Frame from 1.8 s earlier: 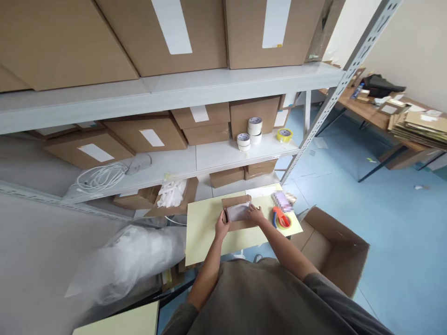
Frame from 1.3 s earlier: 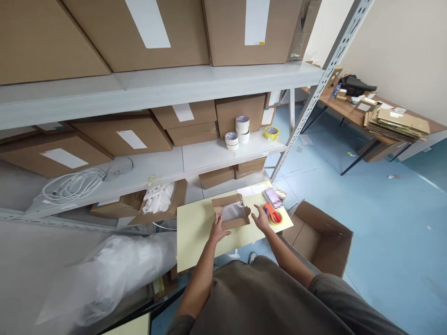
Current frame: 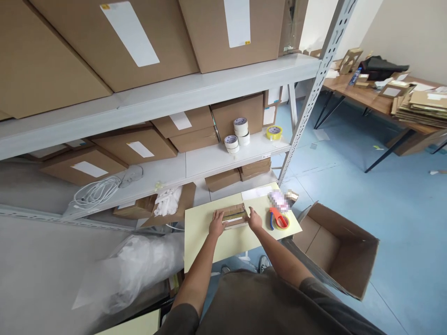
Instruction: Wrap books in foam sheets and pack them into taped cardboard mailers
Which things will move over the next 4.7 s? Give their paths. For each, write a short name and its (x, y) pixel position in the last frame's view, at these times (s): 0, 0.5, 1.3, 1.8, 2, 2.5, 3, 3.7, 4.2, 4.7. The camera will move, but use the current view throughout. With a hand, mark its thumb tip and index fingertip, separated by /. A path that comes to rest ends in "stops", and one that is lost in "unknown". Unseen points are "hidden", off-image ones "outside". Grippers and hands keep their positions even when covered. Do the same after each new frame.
orange and blue tape dispenser: (278, 220) (276, 216) (269, 215) (240, 210) (242, 211) (244, 214) (243, 214) (248, 213) (243, 214) (242, 215)
left hand: (229, 222)/(224, 212) (234, 225)/(228, 214) (234, 226)/(230, 215) (238, 228)/(231, 215) (238, 229)/(231, 215) (233, 204)/(235, 206) (235, 208)/(236, 209) (211, 212)/(212, 212) unknown
right hand: (246, 217)/(248, 208) (270, 213)/(271, 209) (268, 222)/(269, 221) (242, 215)/(246, 214) (243, 215)/(245, 215) (245, 218)/(247, 217) (245, 218)/(248, 217) (248, 213)/(256, 214) (241, 216)/(249, 213) (240, 216)/(247, 214)

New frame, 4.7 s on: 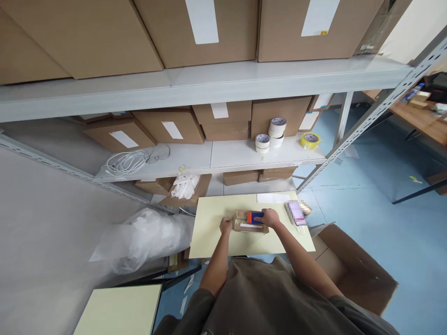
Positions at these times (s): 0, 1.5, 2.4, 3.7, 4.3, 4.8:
small cardboard mailer box: (249, 223) (252, 219) (254, 222) (246, 222) (259, 218) (241, 215)
orange and blue tape dispenser: (256, 218) (278, 221) (259, 216) (249, 219) (290, 223) (249, 211)
left hand: (235, 217)/(236, 219) (238, 213)/(239, 218) (244, 211)/(244, 214) (237, 215)/(237, 214) (246, 214)/(246, 215) (227, 208)/(228, 212)
right hand: (254, 219)/(261, 218) (275, 222)/(284, 222) (260, 220)/(268, 219) (250, 222)/(255, 218) (290, 224)/(298, 224) (248, 211)/(257, 210)

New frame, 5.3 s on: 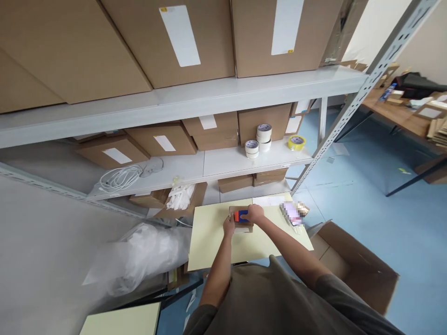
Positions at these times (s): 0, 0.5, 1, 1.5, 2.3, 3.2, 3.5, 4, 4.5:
small cardboard mailer box: (241, 221) (245, 218) (244, 218) (244, 217) (240, 213) stops
orange and blue tape dispenser: (242, 216) (278, 217) (277, 220) (282, 229) stops
right hand: (242, 217)/(248, 212) (276, 218)/(281, 213) (276, 221)/(278, 223) (253, 215)/(250, 216) (250, 226)/(249, 218) (270, 210)/(269, 203) (267, 209)/(266, 203) (266, 202)/(263, 201) (271, 193)/(272, 197)

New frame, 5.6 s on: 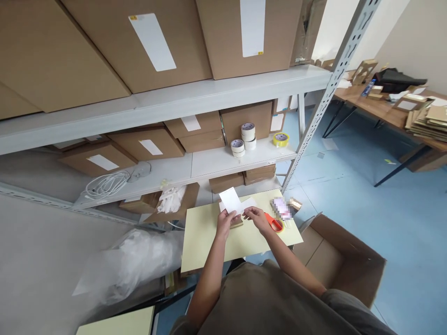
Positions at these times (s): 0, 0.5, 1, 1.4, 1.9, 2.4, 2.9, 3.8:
white shipping label: (231, 201) (233, 203) (242, 217) (242, 219) (233, 224) (167, 224) (141, 228) (212, 218)
label backing paper: hidden hidden hidden hidden (244, 217) (198, 214) hidden hidden
left hand: (237, 210)/(235, 208) (239, 212)/(237, 209) (246, 216)/(245, 212) (240, 215)/(243, 215) (228, 220)/(231, 220) (165, 227)/(172, 226) (143, 231)/(150, 229) (209, 222)/(208, 222)
right hand: (245, 211)/(244, 214) (246, 213)/(246, 216) (245, 214)/(245, 218) (247, 217)/(247, 220) (245, 222)/(250, 225) (198, 216)/(202, 213) unknown

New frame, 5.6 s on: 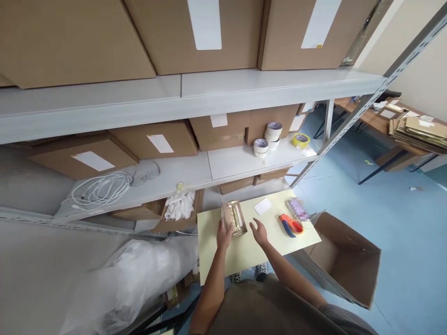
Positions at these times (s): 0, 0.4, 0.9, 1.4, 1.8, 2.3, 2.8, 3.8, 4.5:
small cardboard mailer box: (234, 219) (234, 211) (289, 206) (325, 231) (309, 243) stops
orange and blue tape dispenser: (291, 225) (291, 225) (291, 225) (291, 225) (291, 225) (291, 225) (291, 225) (291, 220) (281, 214)
left hand: (234, 224)/(226, 216) (233, 224)/(223, 212) (295, 220)/(288, 202) (358, 244)/(348, 225) (352, 233)/(343, 218) (328, 224)/(323, 213) (273, 209)/(268, 200) (266, 239)/(262, 233) (263, 240)/(257, 234)
right hand: (248, 223)/(248, 222) (239, 225)/(238, 221) (307, 227)/(309, 221) (368, 254)/(367, 248) (368, 252)/(368, 250) (346, 231)/(343, 225) (295, 214)/(294, 207) (289, 227)/(288, 225) (281, 223)/(279, 218)

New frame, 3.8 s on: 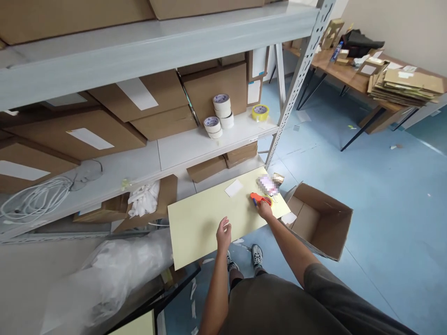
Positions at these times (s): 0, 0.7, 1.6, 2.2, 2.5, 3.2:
orange and blue tape dispenser: (260, 200) (245, 196) (177, 209) (178, 188) (192, 169) (193, 150)
left hand: (229, 223)/(227, 218) (220, 225)/(218, 220) (151, 208)/(158, 203) (138, 188)/(148, 184) (161, 186)/(139, 182) (150, 233)/(141, 225)
right hand: (257, 207)/(258, 204) (245, 205)/(245, 200) (184, 216)/(186, 207) (189, 196)/(188, 189) (199, 177)/(195, 167) (184, 158)/(182, 149)

